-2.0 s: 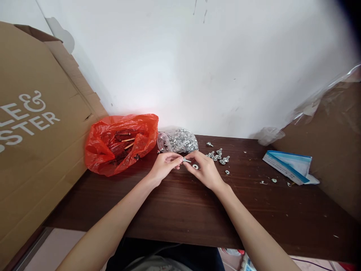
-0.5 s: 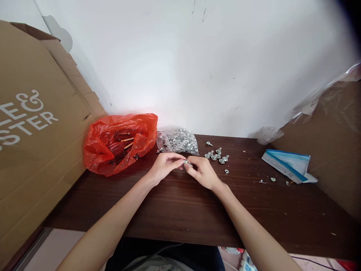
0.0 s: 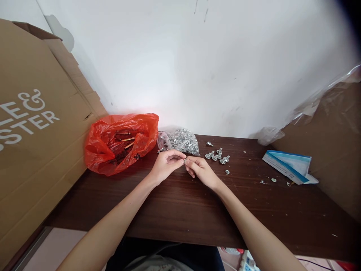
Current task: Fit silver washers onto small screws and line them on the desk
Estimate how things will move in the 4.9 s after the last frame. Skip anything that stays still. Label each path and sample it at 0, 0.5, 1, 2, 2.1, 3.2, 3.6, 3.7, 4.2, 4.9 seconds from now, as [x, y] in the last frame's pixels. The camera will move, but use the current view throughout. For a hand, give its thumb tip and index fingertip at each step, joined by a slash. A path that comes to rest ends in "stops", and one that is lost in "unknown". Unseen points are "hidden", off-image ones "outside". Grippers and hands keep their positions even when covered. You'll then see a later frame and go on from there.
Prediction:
small silver screw with washer: [186, 160] [184, 160] [185, 156] [184, 154] [182, 156] [209, 154] [207, 158] [208, 159] hidden hidden
small silver screw: hidden hidden [161, 155] hidden hidden hidden [161, 153] [161, 154] [162, 155] [169, 152]
left hand: [186, 161]/[187, 158] [185, 161]/[186, 159] [186, 161]/[186, 156] [182, 160]/[182, 155] [181, 161]/[183, 157] [174, 153]/[178, 153] [159, 156]/[166, 152] [158, 157]/[165, 152] [157, 162]/[166, 153] [170, 155]/[174, 153]
right hand: [185, 160]/[189, 170] [186, 159]/[189, 169] [185, 155]/[190, 168] [188, 153]/[187, 159] [184, 155]/[183, 159] [207, 151]/[208, 153] [207, 158]/[203, 159] [209, 158]/[204, 159] [206, 156]/[201, 157] [195, 165]/[194, 164]

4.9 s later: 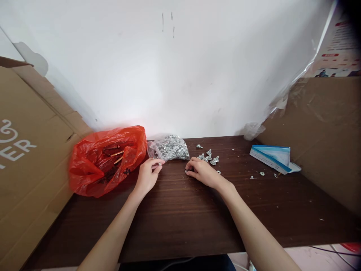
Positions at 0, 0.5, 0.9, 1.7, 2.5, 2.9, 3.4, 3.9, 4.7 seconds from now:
small silver screw: [159, 164] [170, 166] [171, 168] [170, 166] [171, 168] [171, 169] [170, 167] [168, 167] [166, 166]
large silver washer: [187, 172] [186, 171] [173, 168] [172, 164] [172, 167] [171, 169] [169, 167] [165, 168] [163, 167]
left hand: [161, 166]/[166, 163] [172, 169]/[170, 166] [175, 171]/[173, 168] [174, 170]/[170, 161] [175, 173]/[175, 163] [175, 171]/[177, 168] [173, 171]/[174, 166] [167, 170]/[172, 169] [166, 169]/[169, 167]
right hand: [188, 172]/[187, 171] [186, 171]/[187, 171] [175, 169]/[174, 168] [177, 165]/[175, 165] [176, 167]/[174, 165] [176, 168]/[173, 167] [175, 166]/[174, 165] [188, 158]/[187, 160] [219, 174]/[219, 173]

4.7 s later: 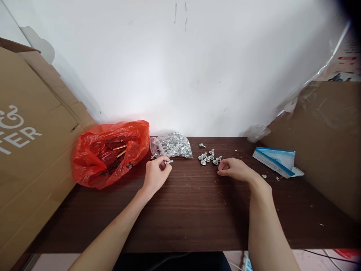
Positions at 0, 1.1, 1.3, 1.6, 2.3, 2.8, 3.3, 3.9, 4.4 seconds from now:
small silver screw: [169, 162] [170, 163] [170, 160] [170, 159] [171, 158] stops
small silver washer: [219, 171] [174, 163] [172, 160] [173, 159] [174, 157] stops
left hand: [168, 165]/[171, 163] [171, 165]/[173, 164] [171, 162]/[173, 161] [172, 160]/[174, 159] stops
right hand: [220, 173]/[220, 172] [174, 164]/[175, 160] [173, 161]/[173, 158] [173, 160]/[174, 156] [175, 156]/[175, 159] [175, 157]/[175, 156] [176, 158]/[175, 155] [182, 155]/[180, 153] [179, 159]/[176, 157]

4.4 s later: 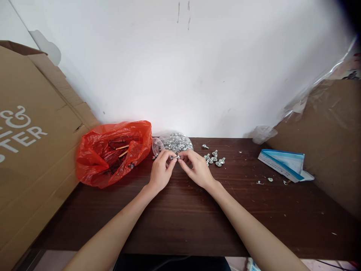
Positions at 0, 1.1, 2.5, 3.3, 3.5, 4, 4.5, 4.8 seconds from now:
left hand: [176, 159]/[177, 158] [177, 159]/[179, 158] [180, 158]/[182, 159] [181, 159]/[184, 160] [181, 159]/[184, 159] [183, 163]/[183, 158] [179, 163]/[181, 155] [180, 160]/[180, 154]

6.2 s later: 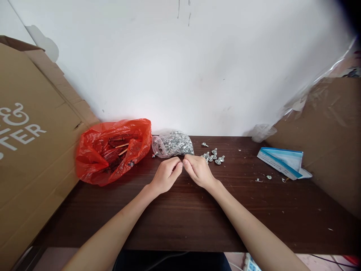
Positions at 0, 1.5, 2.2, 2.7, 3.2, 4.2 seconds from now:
left hand: [182, 163]/[178, 173] [185, 162]/[184, 162] [185, 164]/[183, 159] [183, 161]/[183, 162] [184, 161]/[184, 161] [178, 158]/[176, 155]
right hand: [183, 160]/[188, 170] [186, 155]/[189, 167] [186, 158]/[189, 169] [185, 157]/[188, 168] [183, 157]/[187, 166] [180, 159]/[180, 157]

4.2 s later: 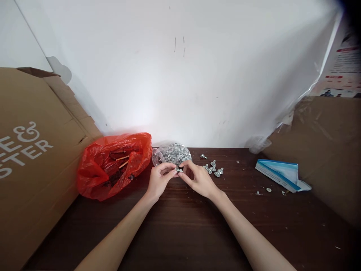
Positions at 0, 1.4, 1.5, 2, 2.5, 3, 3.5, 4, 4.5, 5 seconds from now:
left hand: [179, 171]/[177, 168] [176, 178]/[179, 172] [175, 178]/[179, 173] [175, 177]/[177, 175] [174, 175]/[179, 174] [176, 175]/[180, 172] [176, 174]/[180, 170] [177, 175]/[179, 169] [179, 169]/[178, 169] [182, 173]/[179, 168]
right hand: [181, 172]/[181, 170] [180, 178]/[178, 175] [180, 179]/[177, 175] [180, 176]/[176, 174] [179, 173]/[179, 178] [178, 172]/[179, 175] [177, 173]/[177, 174] [178, 173]/[179, 175] [182, 169]/[183, 175] [182, 168]/[185, 177]

